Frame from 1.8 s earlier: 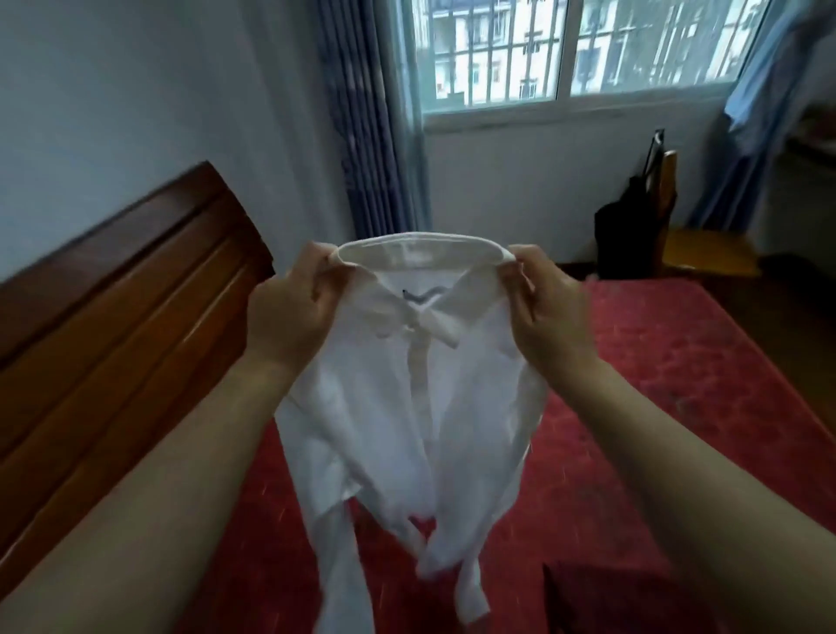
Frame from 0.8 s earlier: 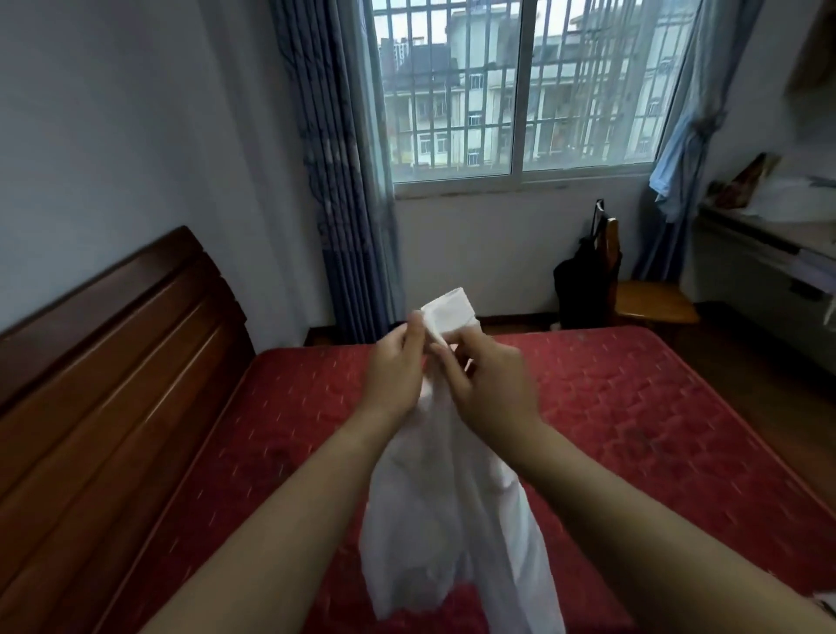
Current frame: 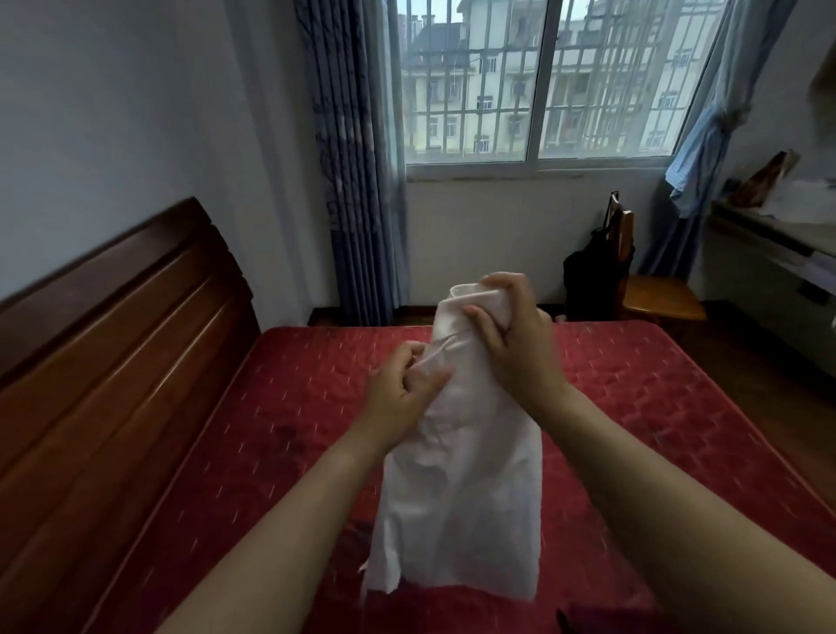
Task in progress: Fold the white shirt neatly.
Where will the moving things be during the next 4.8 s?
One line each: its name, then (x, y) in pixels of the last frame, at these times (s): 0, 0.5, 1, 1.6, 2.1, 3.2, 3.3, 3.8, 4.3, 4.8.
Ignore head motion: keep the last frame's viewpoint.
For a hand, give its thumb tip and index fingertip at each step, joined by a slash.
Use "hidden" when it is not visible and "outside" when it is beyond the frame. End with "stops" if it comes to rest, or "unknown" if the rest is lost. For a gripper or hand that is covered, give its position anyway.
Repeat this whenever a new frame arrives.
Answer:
white collared shirt: (464, 457) (536, 517) (615, 557) outside outside (414, 555) (414, 558) (425, 566) (414, 561) (384, 552)
left hand: (451, 364)/(443, 365) (494, 466)/(475, 477) (487, 523)/(469, 557) outside (335, 592)/(323, 632) (333, 607)/(329, 595) (334, 611)/(330, 598) (369, 629)/(344, 613) (318, 619)/(321, 603) (252, 600)/(252, 591)
right hand: (467, 309)/(482, 287) (563, 326)/(582, 299) (691, 384)/(702, 360) (638, 617)/(656, 569) (498, 469)/(509, 451) (384, 572)/(398, 552) (387, 590)/(399, 569) (401, 619)/(414, 594) (378, 600)/(396, 571) (301, 587)/(310, 573)

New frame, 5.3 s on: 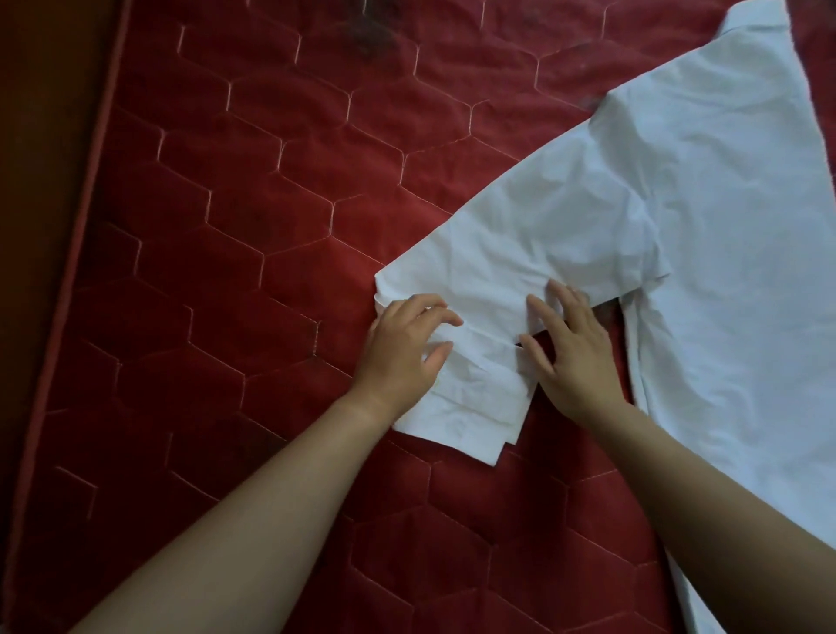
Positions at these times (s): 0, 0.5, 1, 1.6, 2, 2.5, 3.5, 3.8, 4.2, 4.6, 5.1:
white collared shirt: (712, 288) (728, 272) (605, 244) (563, 266) (514, 265) (649, 265) (827, 379) (761, 372) (770, 376) outside (809, 383)
left hand: (447, 343)/(456, 318) (373, 348)/(373, 336) (254, 365)/(241, 348) (273, 395)/(277, 390) (246, 420)/(230, 397) (315, 385)/(296, 399) outside (718, 357)/(680, 331) (749, 414)/(703, 366) outside (732, 368)/(704, 319)
right hand: (524, 336)/(534, 296) (535, 338)/(539, 296) (376, 354)/(395, 305) (410, 347)/(416, 306) (350, 411)/(348, 363) (441, 369)/(455, 309) outside (802, 387)/(822, 335) (818, 427)/outside outside outside

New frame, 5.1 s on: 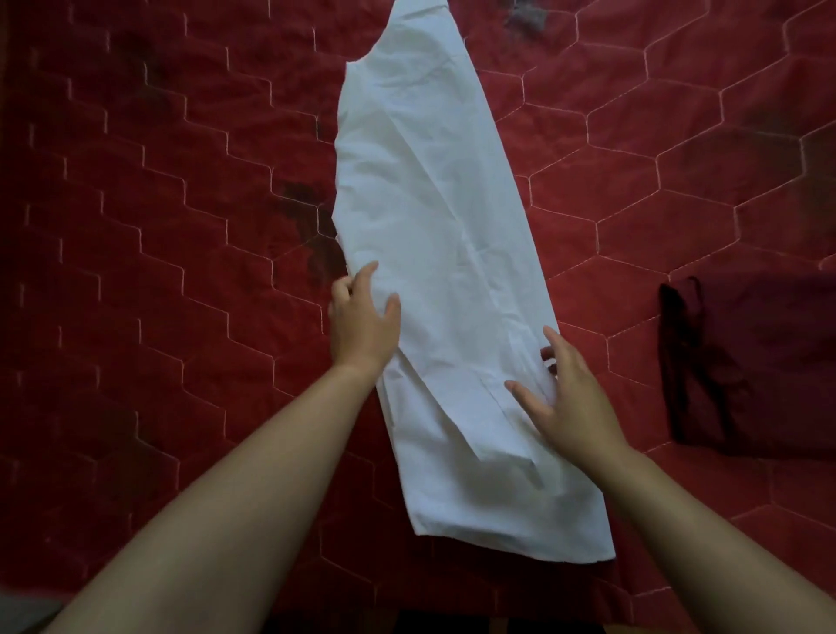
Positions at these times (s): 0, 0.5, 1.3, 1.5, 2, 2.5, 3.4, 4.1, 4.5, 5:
white collared shirt: (451, 294) (432, 281) (441, 249) (443, 259) (441, 264) (443, 276) (435, 230) (436, 267) (425, 126) (434, 146)
left hand: (391, 294)/(372, 260) (380, 185)/(379, 149) (465, 366)/(427, 328) (459, 372)/(430, 335) (403, 365)/(378, 325) (413, 409)/(405, 373) (384, 355)/(387, 340) (377, 413)/(382, 391) (359, 197)/(363, 188) (393, 234)/(353, 200)
right hand: (506, 382)/(543, 323) (426, 241)/(436, 196) (518, 391)/(543, 341) (521, 393)/(546, 347) (489, 372)/(514, 327) (508, 404)/(513, 366) (492, 432)/(486, 390) (485, 446)/(512, 390) (528, 163)/(540, 147) (486, 233)/(524, 181)

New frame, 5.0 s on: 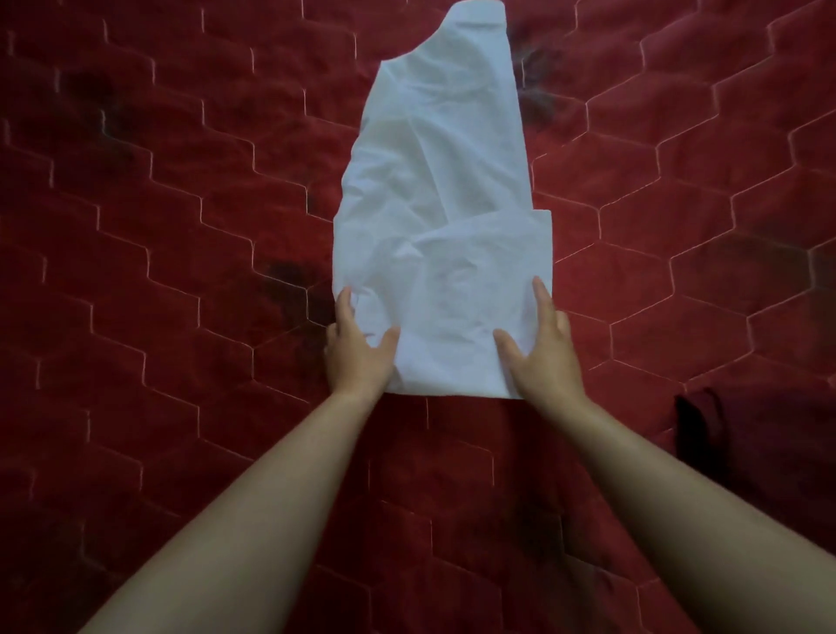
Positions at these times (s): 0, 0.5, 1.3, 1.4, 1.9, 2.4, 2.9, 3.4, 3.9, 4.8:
white collared shirt: (441, 235) (457, 330) (456, 332) (460, 324) (449, 282) (461, 358) (473, 391) (474, 352) (464, 357) (461, 356)
left hand: (394, 327)/(349, 286) (415, 461)/(374, 421) (424, 389)/(413, 370) (418, 343)/(407, 325) (417, 280)/(391, 238) (419, 440)/(389, 386) (418, 330)/(405, 286) (392, 255)/(385, 234) (450, 350)/(441, 309) (446, 451)/(445, 404)
right hand: (497, 332)/(538, 277) (535, 443)/(578, 371) (532, 356)/(551, 293) (537, 307)/(563, 238) (502, 284)/(530, 235) (529, 438)/(556, 383) (499, 314)/(529, 247) (532, 253)/(553, 193) (473, 340)/(471, 297) (517, 437)/(515, 386)

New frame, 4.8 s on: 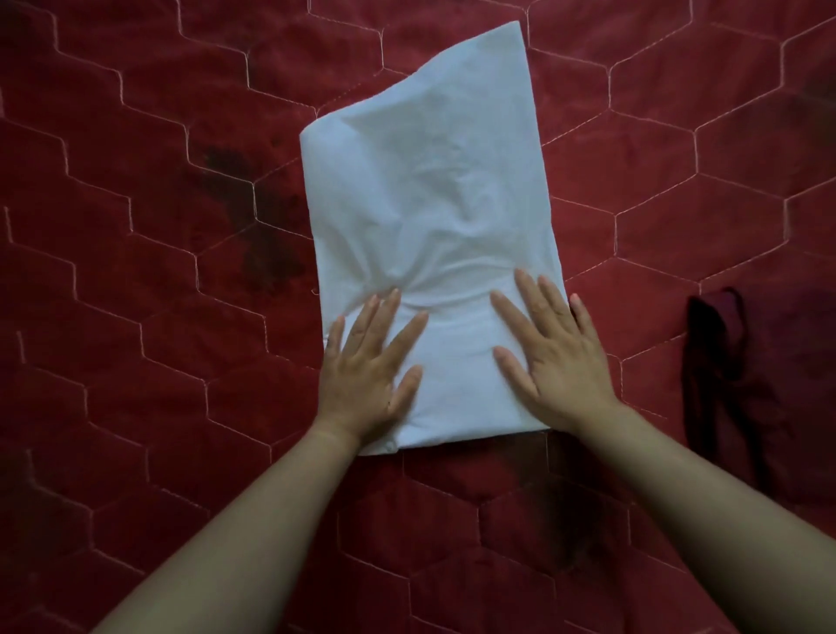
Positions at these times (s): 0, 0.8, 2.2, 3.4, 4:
white collared shirt: (435, 255) (437, 263) (462, 321) (524, 318) outside
left hand: (417, 364)/(418, 315) (410, 447)/(403, 393) (377, 277)/(310, 231) (471, 293)/(445, 232) outside
right hand: (498, 346)/(498, 290) (508, 442)/(497, 381) (535, 267)/(552, 216) (592, 296)/(660, 234) outside

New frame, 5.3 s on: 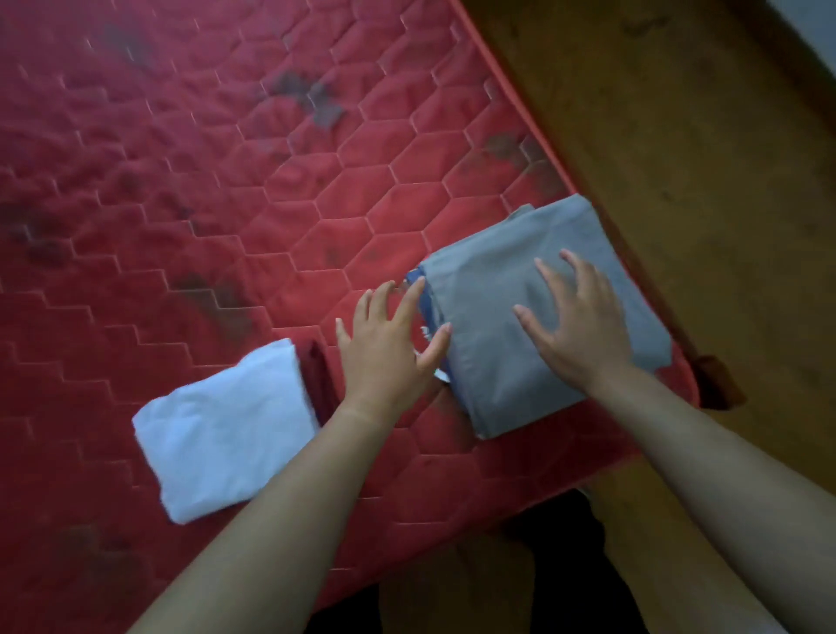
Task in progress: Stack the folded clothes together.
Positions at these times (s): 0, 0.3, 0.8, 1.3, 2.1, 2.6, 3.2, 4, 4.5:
grey-topped stack of folded clothes: (536, 314) (536, 314) (503, 329) (497, 332) (496, 321) (553, 342) (540, 572) hidden hidden
left hand: (445, 327)/(418, 281) (497, 311)/(455, 277) (493, 304)/(467, 274) (491, 301)/(466, 269) (484, 288)/(459, 267) (565, 323)/(501, 270) unknown
right hand: (518, 307)/(543, 261) (569, 278)/(576, 226) (540, 284)/(549, 233) (533, 279)/(550, 229) (526, 278)/(538, 227) (674, 275)/(682, 165) unknown

